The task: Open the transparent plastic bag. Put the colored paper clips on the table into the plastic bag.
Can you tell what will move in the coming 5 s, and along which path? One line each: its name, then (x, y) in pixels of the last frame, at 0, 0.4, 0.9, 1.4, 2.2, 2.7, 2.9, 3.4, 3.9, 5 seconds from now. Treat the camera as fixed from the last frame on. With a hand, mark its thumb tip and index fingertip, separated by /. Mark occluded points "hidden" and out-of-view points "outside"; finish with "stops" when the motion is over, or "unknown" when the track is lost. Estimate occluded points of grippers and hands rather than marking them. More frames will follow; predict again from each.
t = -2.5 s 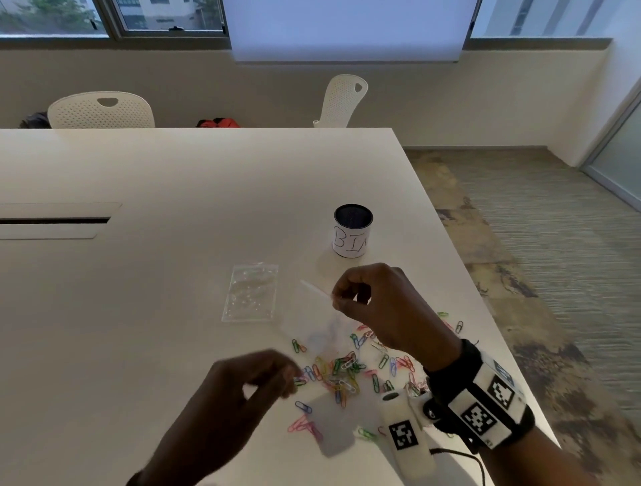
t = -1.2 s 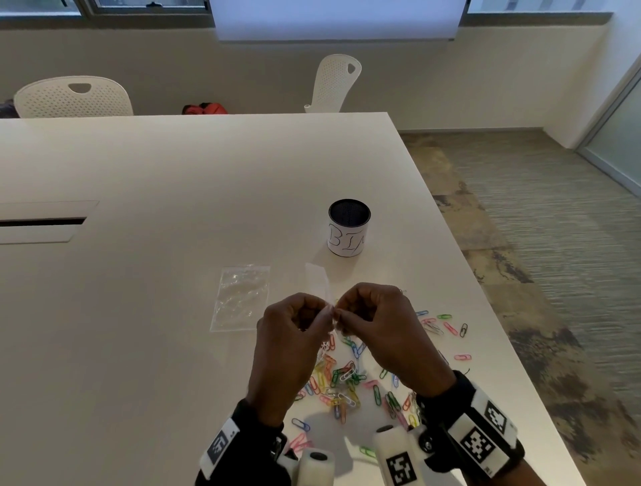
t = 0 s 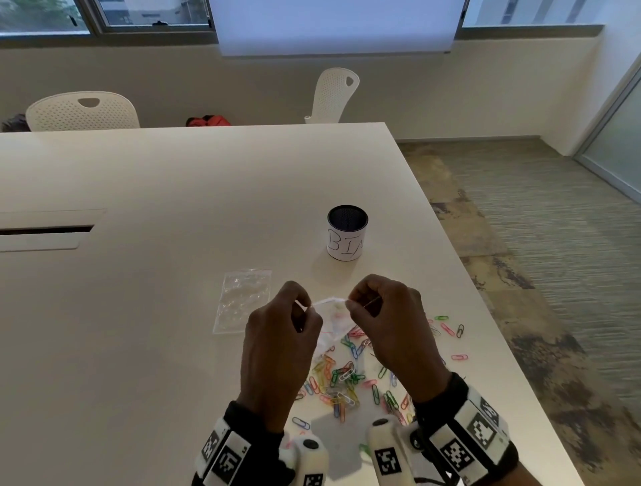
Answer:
small transparent zip bag: (330, 319) (323, 293) (324, 309) (318, 317) (273, 320) (274, 326) (276, 326) (281, 328) (289, 327) (259, 327)
pinch of colored paper clips: hidden hidden hidden hidden hidden (328, 332) (329, 338) (343, 336) (337, 320) hidden
left hand: (317, 305)/(314, 303) (322, 314)/(315, 311) (344, 344)/(307, 277) (334, 363)/(316, 284) (288, 348)/(276, 301) (289, 353)/(278, 305) (291, 354)/(281, 306) (299, 353)/(287, 307) (305, 352)/(292, 307) (279, 347)/(265, 307)
right hand: (345, 300)/(348, 300) (344, 322)/(354, 309) (344, 303)/(350, 303) (326, 314)/(332, 312) (327, 350)/(330, 294) (320, 346)/(318, 323) (324, 358)/(318, 334) (345, 336)/(343, 341) (340, 315)/(339, 311) (309, 331)/(305, 324)

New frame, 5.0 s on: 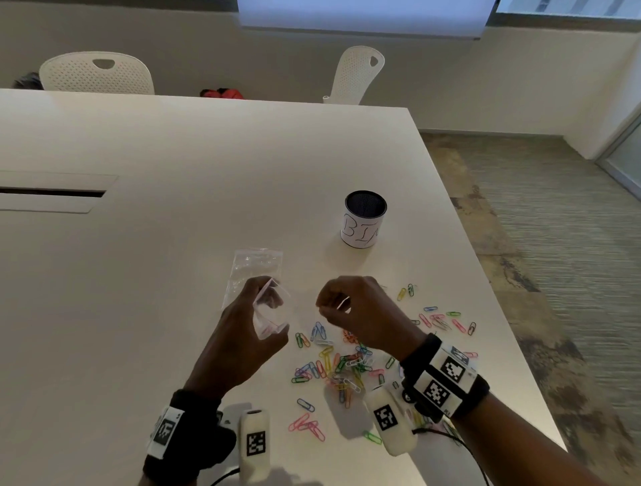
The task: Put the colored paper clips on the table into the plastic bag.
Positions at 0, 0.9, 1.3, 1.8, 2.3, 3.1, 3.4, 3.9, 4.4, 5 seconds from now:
small transparent zip bag: (271, 308) (286, 312) (288, 314) (294, 315) (303, 315) (297, 317) (297, 314) (280, 312) (284, 313) (288, 313)
pinch of colored paper clips: hidden (343, 337) (345, 340) (354, 340) (364, 328) (309, 311) hidden hidden hidden hidden
pinch of colored paper clips: hidden hidden hidden hidden hidden hidden hidden (307, 410) (325, 368) (331, 349)
left hand: (290, 329)/(278, 288) (297, 336)/(288, 290) (298, 338)/(290, 292) (303, 340)/(297, 296) (313, 339)/(308, 295) (312, 338)/(305, 292) (306, 336)/(298, 293) (294, 332)/(285, 290) (292, 334)/(287, 294) (295, 335)/(292, 295)
right hand: (321, 315)/(317, 308) (338, 369)/(326, 325) (340, 363)/(331, 330) (353, 342)/(344, 338) (365, 326)/(363, 318) (313, 300)/(307, 289) (329, 290)/(324, 285) (295, 424)/(280, 385) (324, 369)/(316, 361) (332, 361)/(320, 336)

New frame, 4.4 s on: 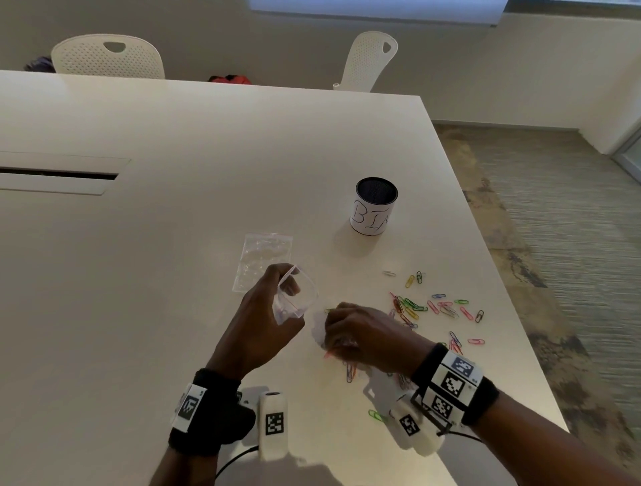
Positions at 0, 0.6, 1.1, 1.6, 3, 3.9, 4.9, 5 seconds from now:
small transparent zip bag: (294, 295) (299, 295) (306, 293) (311, 294) (314, 292) stops
pinch of colored paper clips: (334, 350) (340, 332) (355, 325) (346, 282) hidden hidden hidden hidden
pinch of colored paper clips: hidden hidden hidden hidden hidden (406, 308) (386, 296) (380, 289)
left hand: (302, 315)/(298, 276) (305, 316)/(303, 277) (310, 314)/(308, 275) (321, 314)/(318, 274) stops
right hand: (332, 350)/(325, 343) (341, 343)/(329, 319) (356, 320)/(348, 320) (353, 284)/(349, 275) (426, 281)/(410, 277) (397, 336)/(391, 292) (389, 300)/(387, 291) (383, 289)/(381, 277)

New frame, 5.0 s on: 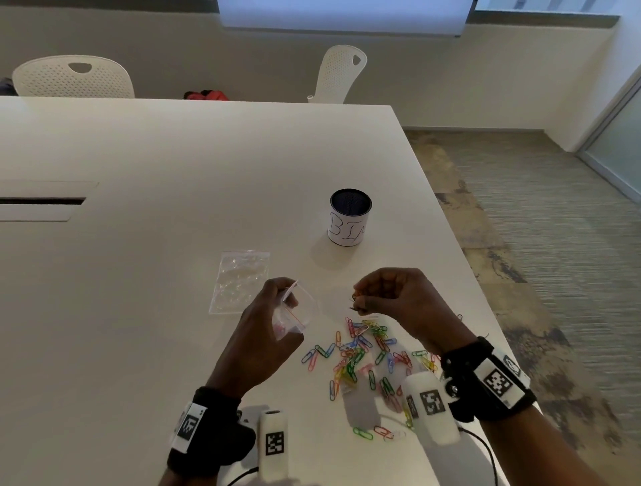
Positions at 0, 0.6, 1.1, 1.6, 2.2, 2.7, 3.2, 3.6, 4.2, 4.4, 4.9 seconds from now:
pinch of colored paper clips: (357, 303) (295, 291) hidden hidden hidden hidden hidden hidden hidden hidden hidden
pinch of colored paper clips: hidden hidden hidden (352, 330) (352, 334) (352, 326) (333, 297) (289, 306) hidden hidden hidden
right hand: (359, 303)/(357, 290) (303, 292)/(297, 286) (311, 352)/(303, 339) (342, 344)/(338, 325) (345, 345)/(338, 328) (358, 324)/(351, 323) (338, 299)/(336, 292) (293, 304)/(285, 300) (365, 325)/(361, 299) (367, 365)/(360, 306) (353, 358)/(350, 333)

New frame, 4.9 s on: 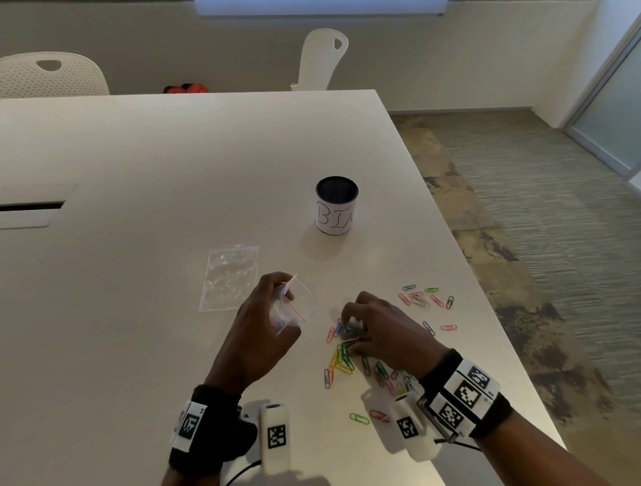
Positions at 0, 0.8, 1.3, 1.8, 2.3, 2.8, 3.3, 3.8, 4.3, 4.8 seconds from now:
pinch of colored paper clips: (351, 328) (341, 304) (288, 291) hidden hidden hidden hidden hidden hidden hidden
pinch of colored paper clips: (420, 298) (420, 298) (420, 298) (420, 298) (420, 298) (405, 293) (370, 292) (324, 289) (309, 285) hidden
right hand: (346, 346)/(342, 321) (346, 308)/(343, 301) (295, 289)/(288, 281) (333, 277)/(327, 271) (434, 317)/(444, 289) (395, 301)/(399, 289) (382, 312)/(378, 312) (328, 284)/(329, 281) (317, 286)/(313, 282) (347, 363)/(345, 296)

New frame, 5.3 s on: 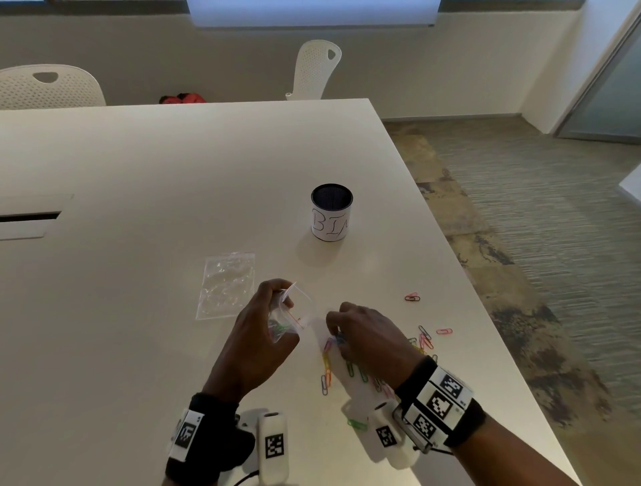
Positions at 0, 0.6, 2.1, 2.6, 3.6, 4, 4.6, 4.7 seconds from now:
pinch of colored paper clips: (340, 340) (349, 322) hidden hidden hidden hidden hidden hidden
tangled bunch of colored paper clips: hidden hidden (376, 353) (376, 353) (371, 351) (347, 342) (330, 302) (318, 296)
right hand: (338, 334)/(332, 333) (350, 315)/(346, 313) (349, 292)/(346, 290) (429, 296)/(411, 289) (360, 370)/(365, 335) (357, 338)/(353, 343) (338, 299)/(337, 289) (330, 293)/(327, 282)

